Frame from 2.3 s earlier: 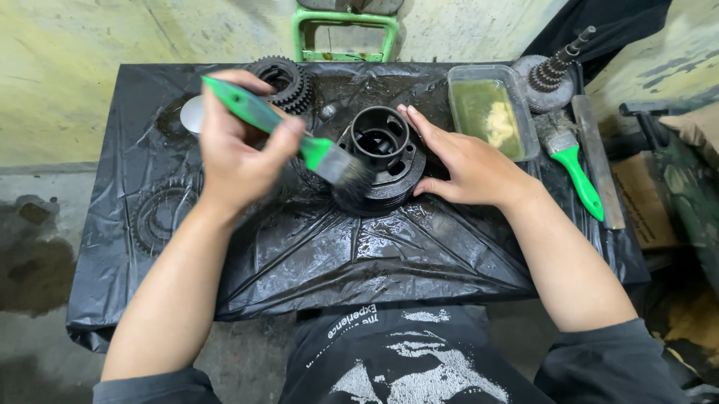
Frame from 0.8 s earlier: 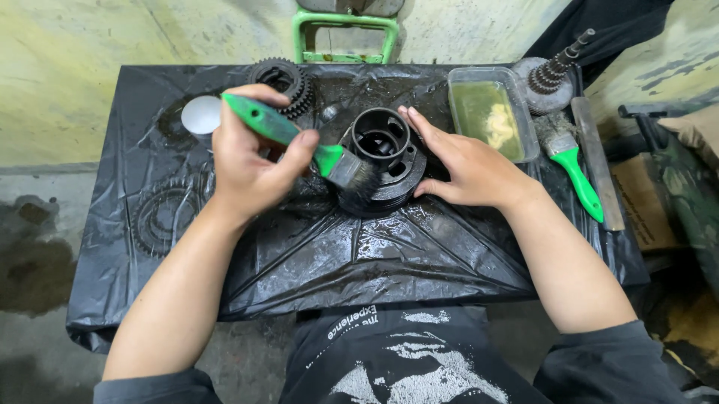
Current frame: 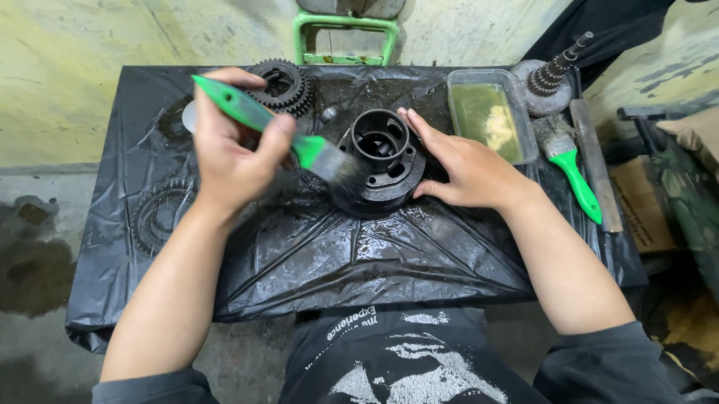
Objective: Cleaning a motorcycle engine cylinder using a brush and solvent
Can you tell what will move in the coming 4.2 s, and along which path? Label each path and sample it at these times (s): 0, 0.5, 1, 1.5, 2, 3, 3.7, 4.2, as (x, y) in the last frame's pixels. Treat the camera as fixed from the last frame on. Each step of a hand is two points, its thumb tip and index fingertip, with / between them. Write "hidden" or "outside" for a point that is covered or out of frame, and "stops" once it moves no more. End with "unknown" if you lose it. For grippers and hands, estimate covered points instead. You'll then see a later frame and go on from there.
green-handled paintbrush: (279, 130) (287, 134) (293, 134) (313, 146) (309, 145) (290, 129) (285, 131) (267, 124)
left hand: (289, 119)/(259, 85) (292, 119)/(266, 88) (300, 122)/(272, 79) (324, 141)/(301, 100) (320, 139)/(297, 99) (299, 114)/(272, 88) (291, 119)/(265, 89) (271, 104)/(246, 76)

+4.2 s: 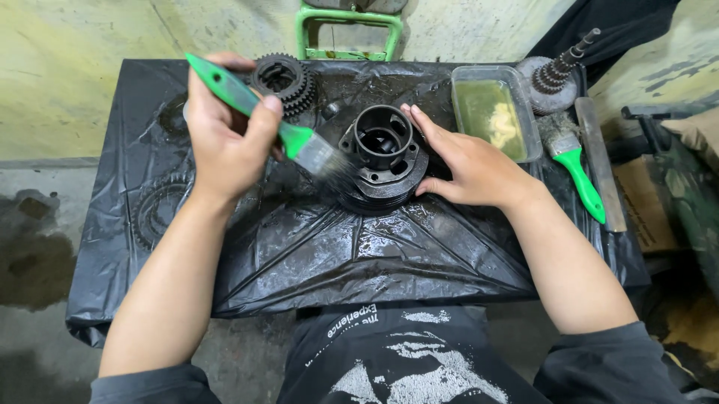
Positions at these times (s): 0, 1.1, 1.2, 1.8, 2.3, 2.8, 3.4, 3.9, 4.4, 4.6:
green-handled paintbrush: (268, 119) (294, 139) (312, 147) (300, 132) (283, 126) (285, 128) (296, 137) (308, 141) (299, 135) (296, 135)
left hand: (273, 98)/(248, 69) (299, 123)/(277, 94) (321, 136)/(299, 109) (310, 121)/(284, 94) (291, 109)/(265, 85) (292, 113)/(266, 90) (304, 118)/(276, 97) (317, 130)/(289, 105) (301, 115)/(275, 99) (307, 122)/(279, 96)

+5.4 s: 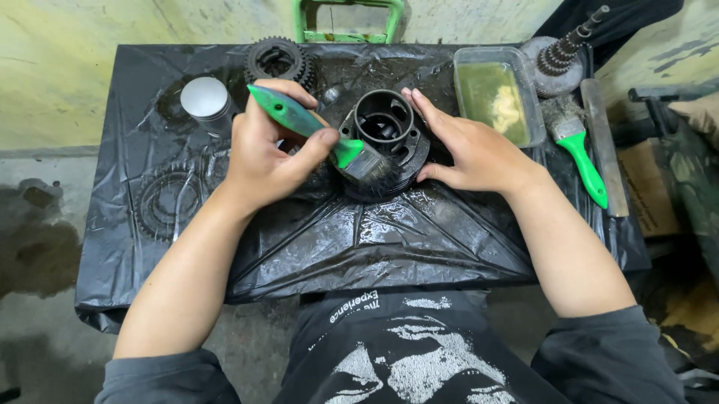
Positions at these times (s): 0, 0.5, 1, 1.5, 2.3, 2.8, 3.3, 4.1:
green-handled paintbrush: (322, 137) (317, 129) (308, 126) (284, 115) (313, 131) (312, 131) (289, 123) (295, 123)
left hand: (332, 132)/(305, 100) (328, 123)/(301, 94) (322, 119)/(296, 89) (297, 103)/(268, 75) (326, 123)/(300, 95) (323, 119)/(297, 92) (303, 108)/(275, 79) (308, 111)/(277, 78)

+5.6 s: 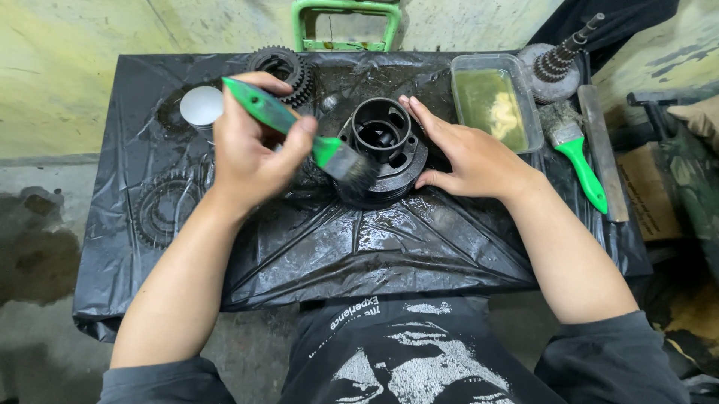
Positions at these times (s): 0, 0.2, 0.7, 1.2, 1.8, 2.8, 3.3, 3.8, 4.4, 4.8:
green-handled paintbrush: (300, 134) (275, 124) (264, 118) (284, 128) (285, 122) (306, 139) (295, 129) (281, 122) (294, 135) (279, 122)
left hand: (311, 121)/(283, 90) (285, 104)/(254, 80) (271, 96)/(241, 71) (295, 112)/(263, 83) (290, 104)/(262, 78) (317, 133)/(293, 92) (305, 117)/(279, 88) (291, 109)/(264, 80) (302, 117)/(279, 88) (283, 104)/(255, 77)

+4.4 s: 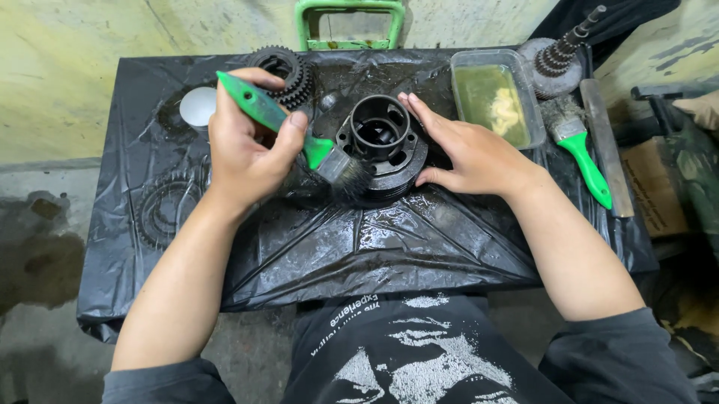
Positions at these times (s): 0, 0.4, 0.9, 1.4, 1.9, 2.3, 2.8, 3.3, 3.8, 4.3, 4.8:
green-handled paintbrush: (292, 134) (277, 120) (295, 126) (308, 139) (285, 128) (302, 135) (275, 127) (262, 121) (282, 133) (298, 133) (294, 132)
left hand: (300, 115)/(277, 87) (280, 102)/(252, 76) (304, 113)/(278, 85) (317, 127)/(291, 99) (295, 114)/(265, 90) (314, 124)/(288, 96) (284, 110)/(257, 89) (288, 107)/(258, 85) (290, 105)/(262, 84) (303, 116)/(275, 94) (303, 117)/(276, 90)

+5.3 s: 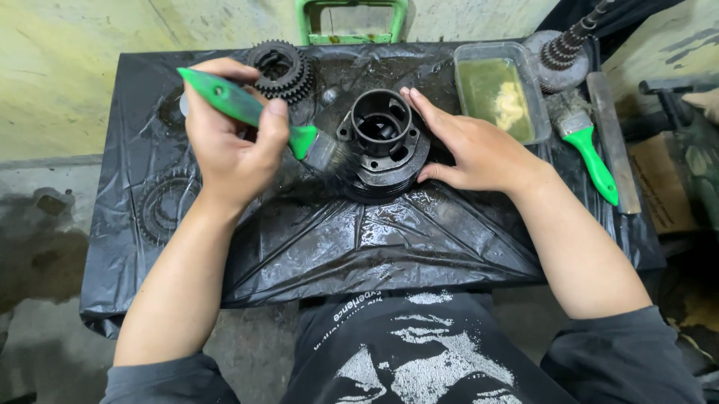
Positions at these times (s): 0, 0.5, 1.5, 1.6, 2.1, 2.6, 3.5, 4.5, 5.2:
green-handled paintbrush: (270, 122) (272, 122) (287, 127) (316, 141) (312, 137) (300, 132) (344, 153) (483, 94) (480, 120)
left hand: (276, 101)/(248, 77) (279, 102)/(250, 79) (295, 111)/(265, 84) (329, 135)/(299, 103) (325, 128)/(297, 97) (312, 123)/(283, 88) (356, 162)/(339, 122) (345, 130)/(361, 104) (344, 125)/(363, 109)
right hand: (419, 179)/(411, 90) (418, 180)/(411, 90) (419, 179)/(412, 89) (419, 179)/(412, 91) (420, 180)/(412, 91) (421, 180)/(414, 86) (421, 185)/(416, 154) (458, 121)/(489, 52) (469, 114)/(477, 100)

